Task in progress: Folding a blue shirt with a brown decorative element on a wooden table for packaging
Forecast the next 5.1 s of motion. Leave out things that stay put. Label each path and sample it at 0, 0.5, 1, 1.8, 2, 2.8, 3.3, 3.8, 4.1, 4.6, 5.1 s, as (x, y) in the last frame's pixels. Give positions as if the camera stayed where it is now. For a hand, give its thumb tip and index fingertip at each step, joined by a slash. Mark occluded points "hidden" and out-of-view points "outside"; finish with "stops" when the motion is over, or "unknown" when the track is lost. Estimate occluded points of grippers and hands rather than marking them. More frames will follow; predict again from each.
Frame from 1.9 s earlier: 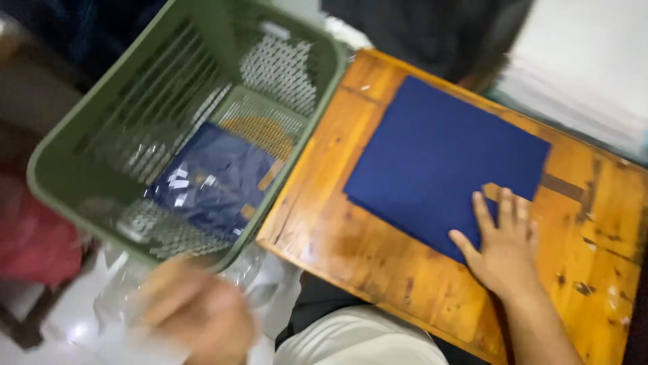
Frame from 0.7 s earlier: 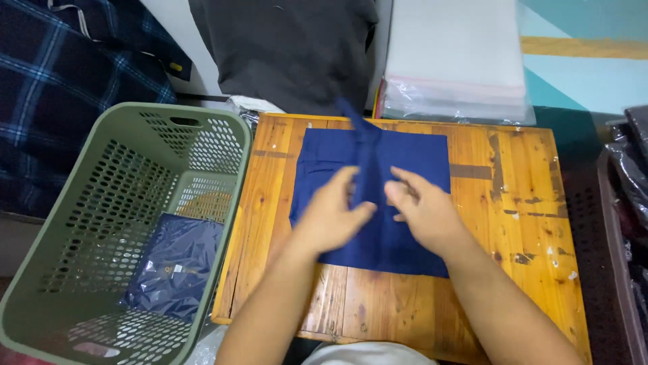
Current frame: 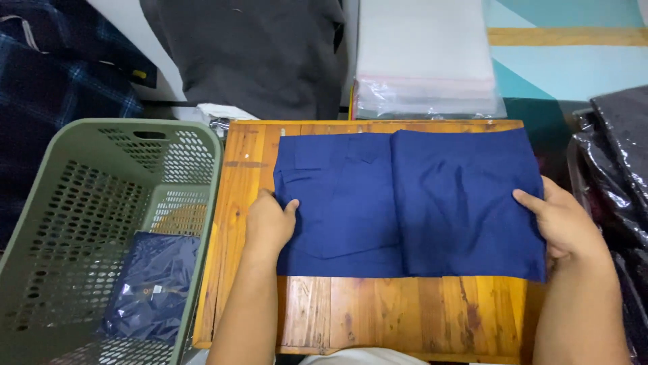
blue shirt with brown tab: (405, 203) (389, 204) (375, 204) (382, 204) (384, 205) (374, 203) (378, 205) (381, 199) (380, 203) stops
left hand: (293, 200)/(276, 202) (231, 193)/(222, 186) (229, 209)/(212, 199) (275, 261)/(280, 226) (267, 251)/(277, 236) (263, 206)/(273, 197) (288, 186)/(268, 166) (264, 188)/(255, 169) (245, 172)/(245, 157) (216, 182)/(224, 161) (239, 165)/(236, 152)
right hand: (511, 191)/(506, 178) (531, 204)/(534, 194) (517, 202)/(537, 172) (407, 238)/(418, 201) (397, 239)/(412, 203) (287, 205)/(272, 183) (296, 161)/(285, 146) (281, 234)/(258, 216) (288, 259)/(265, 238) (287, 275)/(270, 256) (285, 280)/(269, 260)

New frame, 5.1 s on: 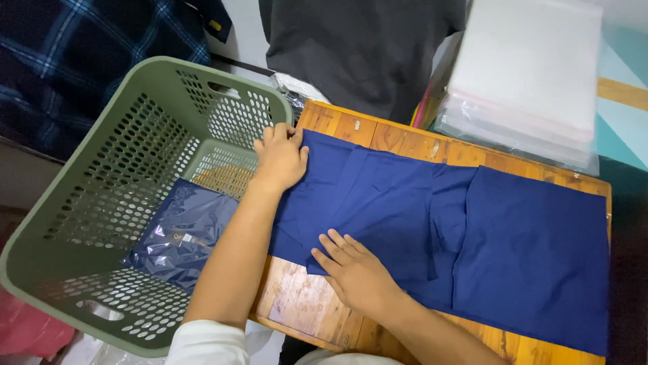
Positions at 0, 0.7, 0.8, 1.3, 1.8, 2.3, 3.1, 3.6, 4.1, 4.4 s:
blue shirt with brown tab: (440, 233) (439, 234) (432, 235) (431, 235) (418, 228) (425, 229) (406, 233) (404, 231) (401, 235) (405, 240)
left hand: (307, 149)/(306, 134) (360, 193)/(350, 164) (372, 188)/(353, 152) (446, 266)/(455, 215) (464, 241)/(470, 235) (450, 250)/(468, 229) (428, 253)/(445, 232) (463, 265)/(480, 244) (422, 253)/(438, 241) (406, 246)/(424, 236)
right hand: (325, 277)/(313, 252) (382, 237)/(381, 217) (433, 212)/(442, 193) (510, 227)/(510, 216) (646, 270)/(640, 255) (486, 284)/(549, 250) (604, 295)/(615, 284) (556, 286)/(634, 302) (592, 298)/(621, 312) (575, 293)/(604, 275)

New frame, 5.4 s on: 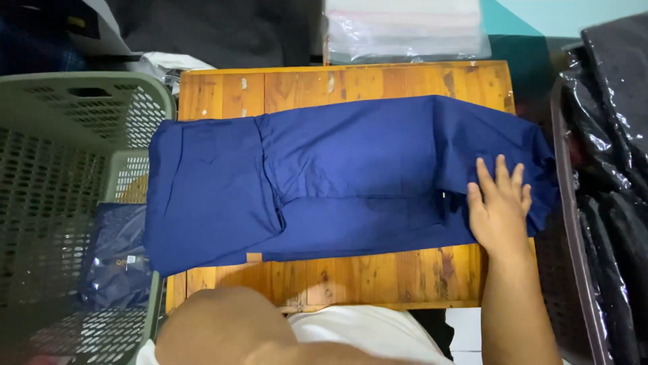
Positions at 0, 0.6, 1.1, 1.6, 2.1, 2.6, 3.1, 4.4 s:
blue shirt with brown tab: (344, 182) (343, 188) (332, 184) (338, 184) (337, 186) (338, 183) (344, 187) (330, 190)
left hand: outside/(463, 341) (350, 222)/(357, 182) (362, 210)/(358, 187) (370, 164)/(366, 166) (369, 164)/(368, 165) (371, 179)/(367, 181) (379, 181)/(375, 181) (376, 198)/(364, 153)
right hand: (467, 188)/(475, 164) (506, 196)/(522, 181) (515, 192)/(528, 201) (474, 215)/(482, 218) (506, 206)/(538, 180) (554, 157)/(573, 141) (466, 186)/(461, 165) (500, 154)/(512, 149)

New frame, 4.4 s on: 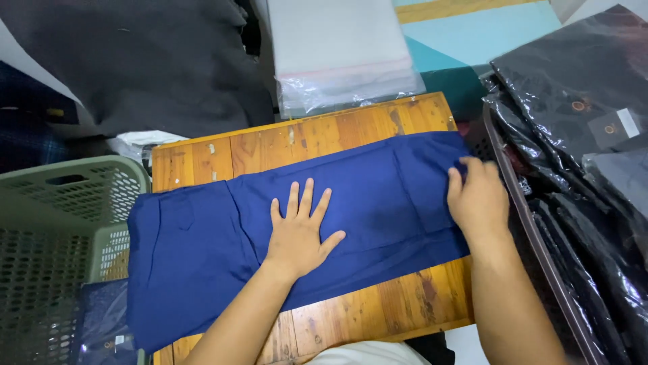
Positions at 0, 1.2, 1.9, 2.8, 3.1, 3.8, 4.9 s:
blue shirt with brown tab: (304, 231) (308, 230) (314, 236) (332, 238) (327, 241) (338, 234) (338, 227)
left hand: (345, 232)/(328, 192) (354, 250)/(333, 195) (371, 252)/(360, 207) (422, 269)/(419, 218) (430, 240)/(417, 211) (465, 148)/(461, 148) (455, 185)/(469, 164)
right hand: (451, 170)/(462, 164) (425, 169)/(448, 151) (455, 167)/(486, 162) (463, 224)/(486, 200) (443, 215)/(456, 190) (460, 202)/(469, 186) (442, 235)/(473, 211)

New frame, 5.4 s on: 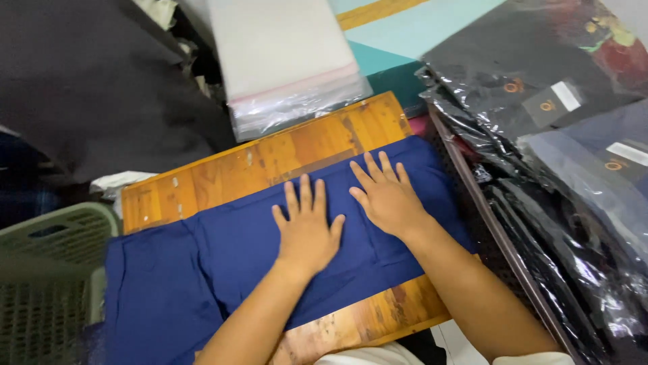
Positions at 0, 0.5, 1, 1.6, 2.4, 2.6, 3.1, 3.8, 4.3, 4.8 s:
blue shirt with brown tab: (289, 253) (280, 257) (280, 256) (284, 254) (271, 242) (265, 247) (264, 251) (268, 250) (277, 245) (268, 247)
left hand: (343, 221)/(324, 187) (311, 244)/(281, 209) (248, 250)/(223, 222) (148, 220)/(155, 218) (156, 220)/(142, 213) (204, 241)/(187, 215) (219, 272)/(196, 222) (216, 275)/(195, 216) (218, 289)/(201, 216) (217, 253)/(196, 217)
right hand: (353, 188)/(356, 165) (359, 182)/(384, 152) (329, 215)/(330, 185) (259, 186)/(255, 182) (259, 179)/(264, 167) (227, 216)/(222, 199) (229, 276)/(218, 217) (211, 250)/(213, 204) (291, 214)/(301, 172) (381, 184)/(406, 155)

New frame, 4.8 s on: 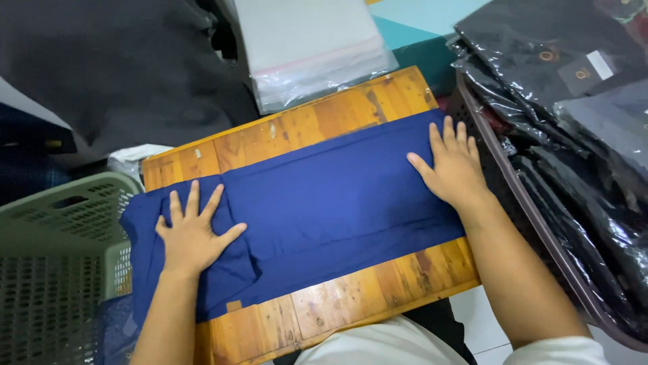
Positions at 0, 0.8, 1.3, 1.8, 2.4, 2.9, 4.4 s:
blue shirt with brown tab: (294, 218) (316, 206) (311, 206) (307, 208) (301, 212) (300, 214) (275, 223)
left hand: (243, 223)/(221, 188) (413, 238)/(393, 180) (410, 241)/(399, 182) (415, 259)/(407, 193) (397, 233)/(389, 186) (410, 221)/(405, 191) (270, 181)/(280, 159)
right hand: (408, 156)/(432, 129) (468, 197)/(496, 184) (457, 202)/(481, 183) (456, 192)/(481, 176) (419, 168)/(408, 145) (413, 162)/(402, 148) (392, 199)/(415, 166)

